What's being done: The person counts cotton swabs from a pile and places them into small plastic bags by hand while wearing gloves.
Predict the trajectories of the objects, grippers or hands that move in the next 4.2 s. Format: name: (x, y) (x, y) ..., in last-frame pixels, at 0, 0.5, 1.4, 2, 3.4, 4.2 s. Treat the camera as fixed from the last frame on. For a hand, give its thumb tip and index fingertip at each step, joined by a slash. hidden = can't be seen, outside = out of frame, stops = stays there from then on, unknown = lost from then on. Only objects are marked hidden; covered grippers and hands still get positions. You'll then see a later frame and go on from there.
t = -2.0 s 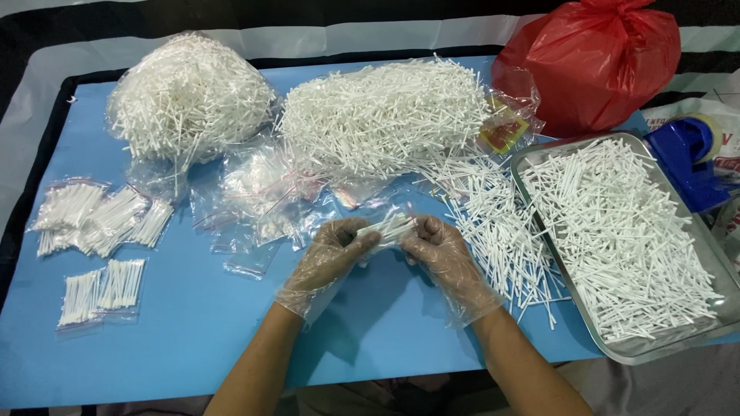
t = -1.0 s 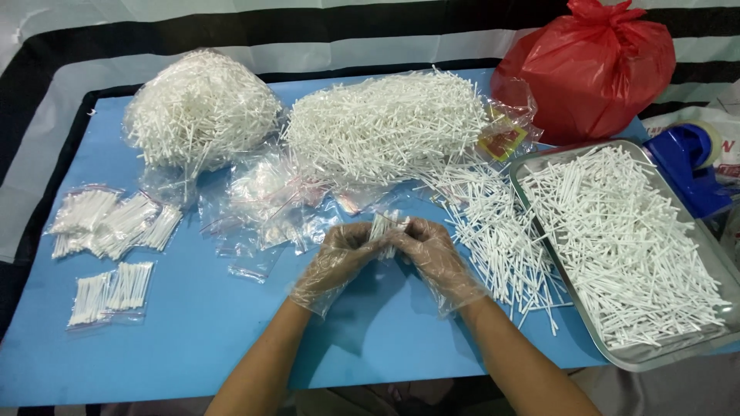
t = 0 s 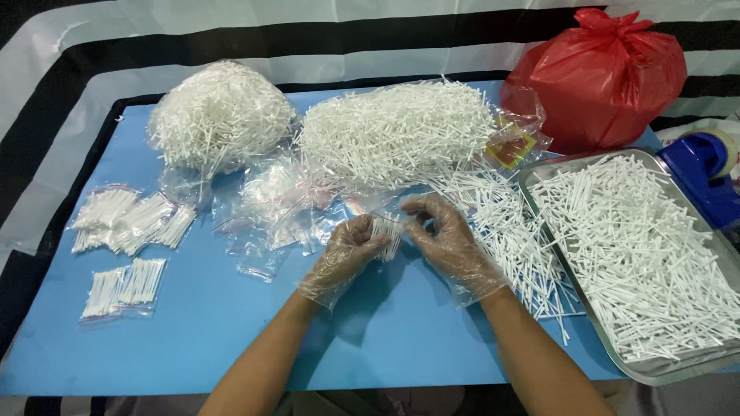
left hand: (400, 237)/(391, 236) (402, 236)/(395, 238) (401, 243)/(396, 240) (401, 255)/(399, 245) (411, 229)/(393, 251) (410, 233)/(388, 256)
right hand: (404, 225)/(401, 209) (401, 235)/(397, 213) (412, 237)/(408, 230) (402, 235)/(406, 232) (409, 224)/(409, 214) (413, 229)/(410, 226)

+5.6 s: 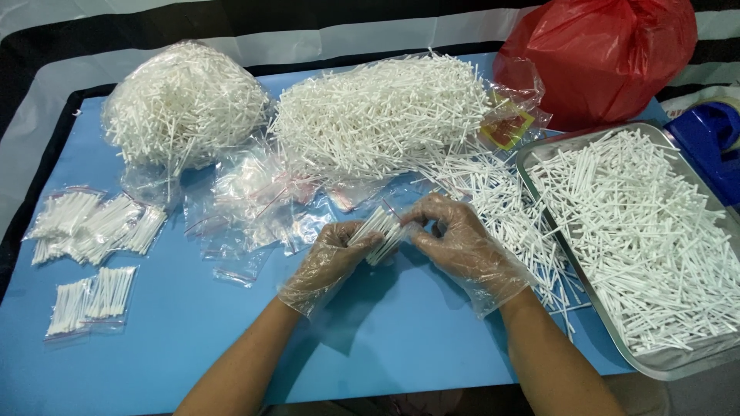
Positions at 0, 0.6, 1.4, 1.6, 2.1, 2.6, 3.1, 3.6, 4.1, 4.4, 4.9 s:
small plastic bag of cotton swabs: (378, 232) (381, 231) (379, 233) (382, 234) (381, 238) (386, 235) (387, 255) (314, 254) (103, 284) (76, 295) (114, 293)
left hand: (396, 231)/(383, 249) (399, 231)/(388, 248) (400, 231)/(391, 248) (401, 235)/(392, 249) (399, 237)/(391, 250) (394, 236)/(388, 246) (380, 233)/(380, 239) (257, 283)/(244, 245) (52, 327)/(53, 318) (52, 320)/(54, 329) (100, 324)/(61, 318)
right hand: (414, 230)/(400, 223) (415, 228)/(405, 217) (414, 231)/(402, 227) (418, 233)/(400, 217) (401, 232)/(397, 212) (410, 218)/(408, 201) (384, 257)/(391, 249) (315, 245)/(321, 226) (98, 283)/(105, 249) (80, 299)/(62, 267) (132, 312)/(113, 274)

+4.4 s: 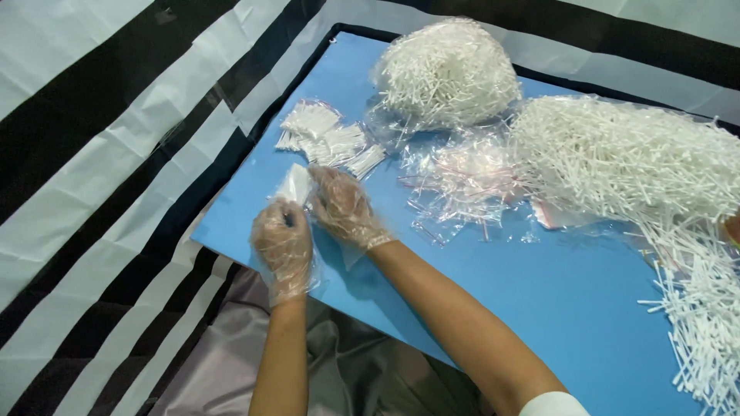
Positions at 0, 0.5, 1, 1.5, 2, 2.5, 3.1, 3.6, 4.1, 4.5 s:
small plastic bag of cotton swabs: (295, 187) (322, 204) stops
few white cotton swabs: hidden hidden hidden hidden hidden (694, 330) (688, 317) (672, 305) (644, 322) (565, 313)
left hand: (291, 202)/(288, 209) (333, 226)/(314, 208) (509, 313)/(514, 291) (646, 331)/(659, 301) (642, 316)/(664, 293) (650, 320)/(666, 305) (694, 317)/(683, 319) (691, 309)/(673, 321) (687, 319)/(663, 337) (565, 335)/(556, 312)
right hand: (309, 195)/(308, 164) (345, 226)/(348, 190) (536, 325)/(570, 300) (685, 376)/(696, 364) (727, 341)/(728, 317) (711, 324)/(721, 321) (695, 287)/(692, 296) (703, 297)/(691, 289) (663, 296)/(651, 287) (578, 293)/(566, 280)

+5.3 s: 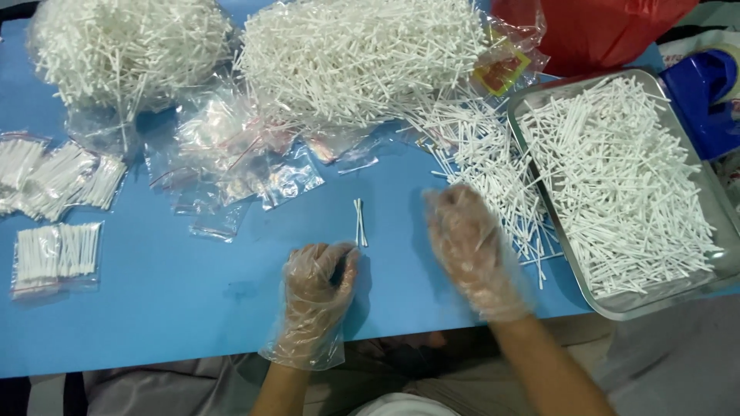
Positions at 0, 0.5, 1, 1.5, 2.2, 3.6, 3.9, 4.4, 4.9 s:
few white cotton swabs: hidden (418, 197) (404, 234) (395, 235) (363, 217) (396, 217) stops
left hand: (355, 254)/(350, 254) (352, 255)/(349, 243) (391, 264)/(399, 272) (401, 269)/(407, 270) (351, 246)/(350, 238) (486, 259)/(480, 231) (492, 249)/(468, 242) (490, 237)/(469, 237) (486, 236)/(479, 229)
right hand: (462, 186)/(461, 178) (436, 195)/(418, 182) (409, 256)/(387, 243) (401, 240)/(390, 236) (375, 215)/(378, 223) (506, 289)/(519, 277) (495, 243)/(504, 243) (502, 221)/(517, 214) (551, 247)/(568, 230)

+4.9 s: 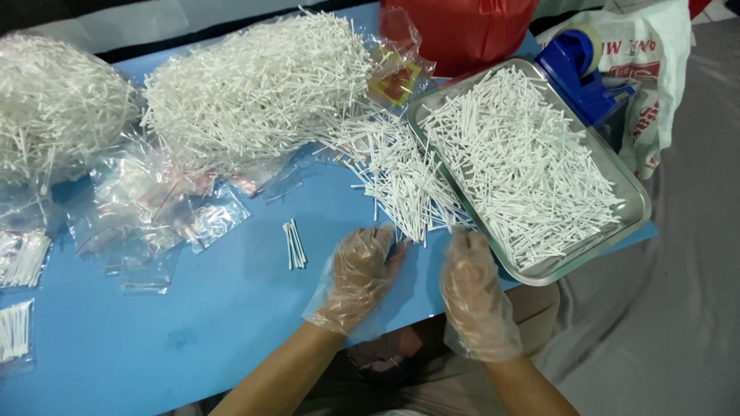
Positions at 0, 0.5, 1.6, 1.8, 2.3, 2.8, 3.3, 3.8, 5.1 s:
small bunch of white cotton swabs: hidden hidden hidden hidden (413, 217) (398, 215) (394, 214) (395, 219) (403, 239)
left hand: (402, 245)/(393, 240) (406, 233)/(389, 243) (396, 227)/(392, 230) (398, 231)/(399, 225) (389, 217)/(387, 195) (401, 219)/(402, 216) (376, 207)/(382, 206) (378, 210)/(386, 210) (405, 243)/(413, 255)
right hand: (457, 244)/(462, 225) (424, 228)/(438, 228) (430, 211)/(436, 213) (420, 218)/(425, 217) (419, 214)/(417, 219) (407, 218)/(405, 231) (428, 226)/(417, 218) (425, 229)/(417, 225) (417, 237)/(408, 239)

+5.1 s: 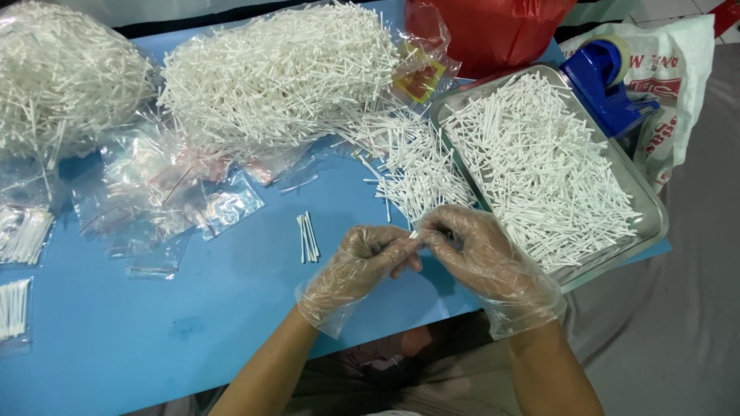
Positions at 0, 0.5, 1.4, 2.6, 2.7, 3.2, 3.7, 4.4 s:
small bunch of white cotton swabs: (414, 236) (411, 246) (398, 226) (408, 236) (407, 237) (400, 234) (391, 224) (380, 213)
left hand: (415, 240)/(423, 252) (412, 250)/(410, 249) (400, 220)/(407, 233) (412, 236)/(414, 243) (411, 240)/(412, 247) (407, 236)/(408, 244) (399, 220)/(401, 229) (387, 211)/(389, 227)
right hand: (428, 235)/(419, 236) (420, 251)/(415, 257) (406, 247)/(406, 268) (415, 215)/(410, 211) (408, 217)/(411, 220) (424, 184)/(418, 190) (408, 235)/(407, 234) (436, 218)/(447, 221)

